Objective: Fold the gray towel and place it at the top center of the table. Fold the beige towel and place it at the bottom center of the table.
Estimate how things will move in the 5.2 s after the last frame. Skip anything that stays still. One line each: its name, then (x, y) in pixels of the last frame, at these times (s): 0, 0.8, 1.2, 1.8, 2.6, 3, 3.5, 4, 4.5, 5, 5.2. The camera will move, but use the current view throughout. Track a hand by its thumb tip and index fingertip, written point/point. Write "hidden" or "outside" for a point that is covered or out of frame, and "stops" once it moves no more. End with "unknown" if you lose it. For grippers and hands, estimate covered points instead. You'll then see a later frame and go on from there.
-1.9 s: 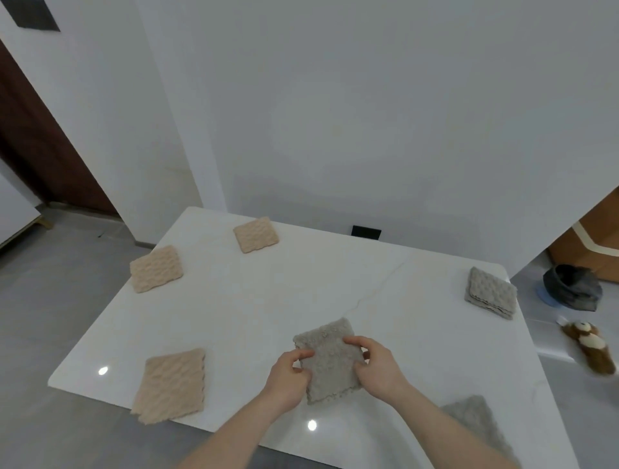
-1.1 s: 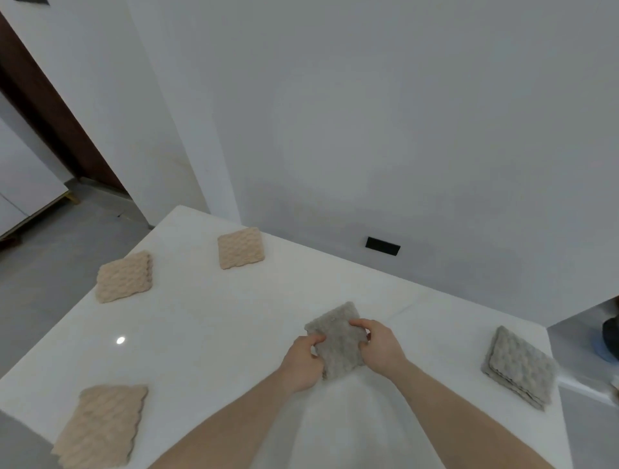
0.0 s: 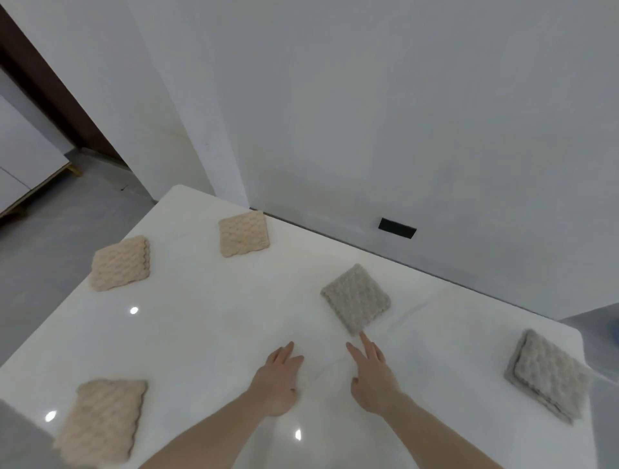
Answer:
beige towel: (103, 420) (103, 420) (103, 420) (103, 420) (100, 424) (94, 424) (81, 427) (67, 427) (67, 428) (40, 426) (40, 426)
left hand: (293, 385)/(300, 351) outside outside outside (50, 430)/(67, 392) (44, 434)/(65, 409) (51, 443)/(39, 443) (42, 418)/(39, 420) (54, 423)/(62, 413) (39, 461)/(76, 407) (53, 445)/(84, 397)
right hand: (358, 374)/(349, 339) outside outside outside/(191, 450) (105, 453)/(150, 419) (80, 468)/(111, 443) (81, 463)/(110, 454) outside/(84, 464) (70, 460)/(109, 433) outside/(75, 440) outside/(89, 434)

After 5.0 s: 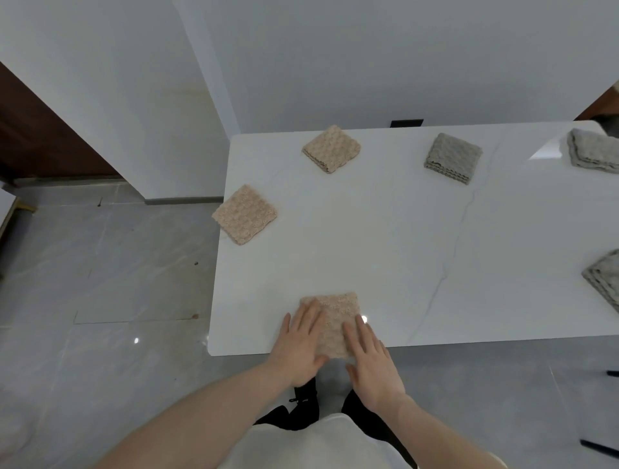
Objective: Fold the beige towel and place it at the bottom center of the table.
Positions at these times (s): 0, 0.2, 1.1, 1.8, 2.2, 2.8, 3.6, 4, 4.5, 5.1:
left hand: (327, 352)/(321, 310) (322, 343)/(318, 304) (303, 340)/(310, 306) (298, 339)/(309, 304) (303, 359)/(316, 317) (299, 352)/(315, 307) (263, 335)/(266, 302) (220, 315)/(224, 285) (155, 280)/(172, 253) (180, 252)/(195, 230)
right hand: (351, 362)/(349, 321) (348, 358)/(350, 318) (333, 330)/(338, 293) (342, 341)/(345, 304) (337, 344)/(333, 308) (341, 368)/(336, 327) (323, 330)/(315, 307) (292, 310)/(289, 281) (236, 285)/(249, 254) (237, 269)/(252, 240)

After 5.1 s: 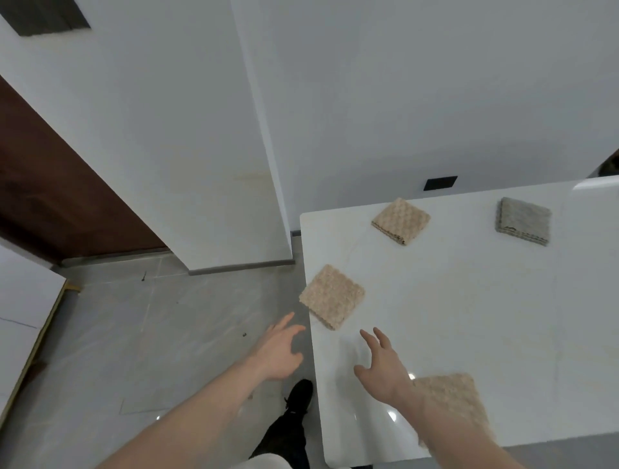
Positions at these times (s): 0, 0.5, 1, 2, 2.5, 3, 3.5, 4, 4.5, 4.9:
left hand: (297, 352)/(303, 323) (306, 301)/(318, 280) (311, 302)/(322, 288) (307, 294)/(318, 270) (311, 301)/(320, 270) (319, 293)/(321, 268) (324, 295)/(324, 266) (323, 298)/(325, 267) (322, 282)/(326, 261) (305, 317)/(321, 291)
right hand: (359, 367)/(363, 331) (330, 331)/(341, 304) (333, 307)/(342, 288) (331, 324)/(338, 297) (335, 296)/(338, 270) (340, 296)/(342, 268) (333, 284)/(337, 259) (341, 300)/(343, 277) (342, 316)/(344, 291) (344, 324)/(343, 296)

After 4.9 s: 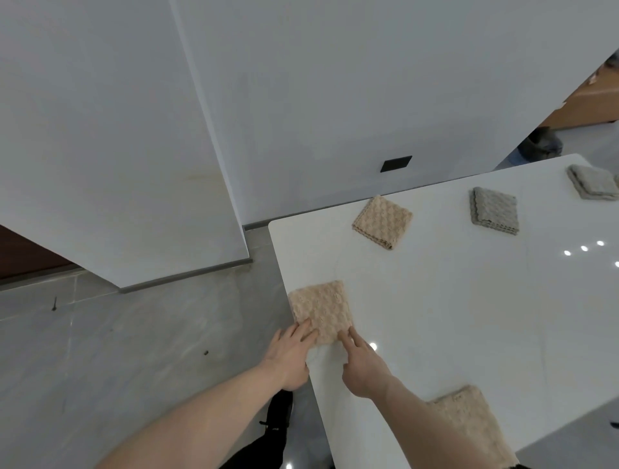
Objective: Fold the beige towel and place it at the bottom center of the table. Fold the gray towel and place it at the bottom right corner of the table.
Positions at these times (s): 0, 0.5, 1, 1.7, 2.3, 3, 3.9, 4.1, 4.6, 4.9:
left hand: (303, 362)/(315, 324) (313, 373)/(320, 326) outside/(367, 446) outside/(417, 448) outside/(490, 450) (565, 460)/(537, 418) outside outside outside outside
right hand: (351, 364)/(343, 327) (416, 436)/(400, 388) outside/(453, 457) outside/(460, 438) (552, 462)/(522, 426) (614, 426)/(585, 394) outside outside outside outside

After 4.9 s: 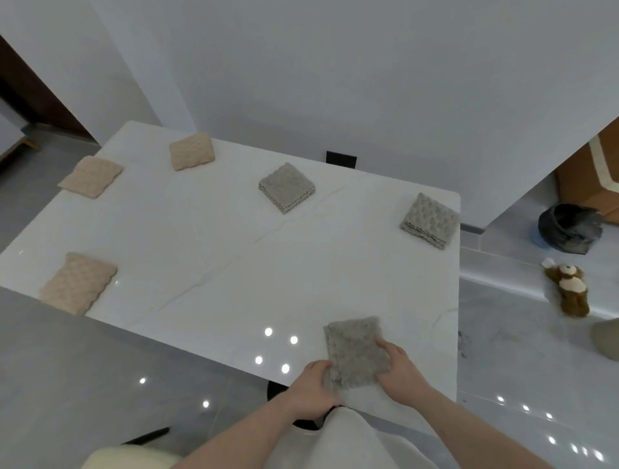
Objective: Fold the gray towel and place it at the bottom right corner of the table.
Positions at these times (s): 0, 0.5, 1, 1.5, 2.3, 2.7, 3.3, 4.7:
gray towel: (356, 353) (360, 359) (359, 359) (363, 359) (363, 359) (365, 357) (373, 357) (362, 359)
left hand: (340, 399)/(328, 363) (345, 388)/(342, 355) (338, 397)/(338, 368) (347, 381)/(353, 342) (345, 370)/(347, 332) (350, 384)/(349, 360) (358, 381)/(370, 349) (332, 394)/(344, 353)
right hand: (377, 375)/(376, 345) (381, 401)/(379, 360) (385, 409)/(367, 368) (379, 384)/(370, 340) (378, 373)/(371, 333) (387, 390)/(378, 367) (398, 395)/(382, 350) (390, 400)/(384, 359)

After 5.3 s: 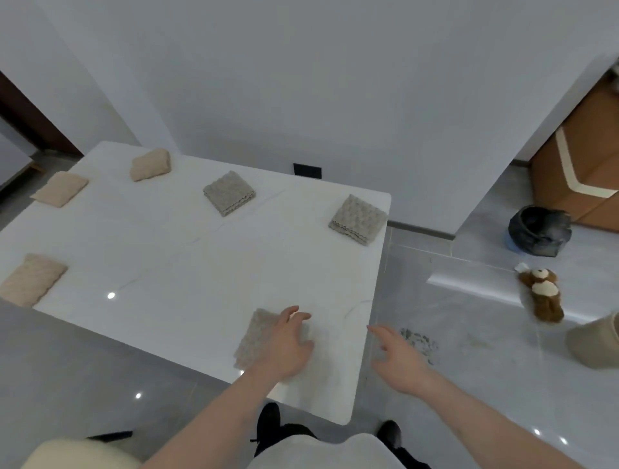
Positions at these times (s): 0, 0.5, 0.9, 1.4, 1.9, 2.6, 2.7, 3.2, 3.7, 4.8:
gray towel: (359, 219) (359, 219) (359, 219) (359, 219) (359, 219) (333, 215) (332, 218) (331, 220) (333, 213) (335, 211)
left hand: (307, 342)/(309, 315) (351, 339)/(346, 314) (332, 317)/(331, 294) (338, 275)/(336, 258) (365, 242)/(358, 234) (339, 222)/(342, 222) (338, 231)/(338, 229) (337, 232)/(336, 234) (325, 224)/(320, 209) (323, 213)/(320, 202)
right hand: (375, 361)/(368, 327) (413, 335)/(401, 305) (400, 312)/(390, 283) (394, 262)/(386, 241) (388, 217)/(383, 204) (363, 219)/(352, 206) (361, 219)/(350, 207) (364, 230)/(347, 215) (366, 222)/(352, 204) (360, 227)/(345, 208)

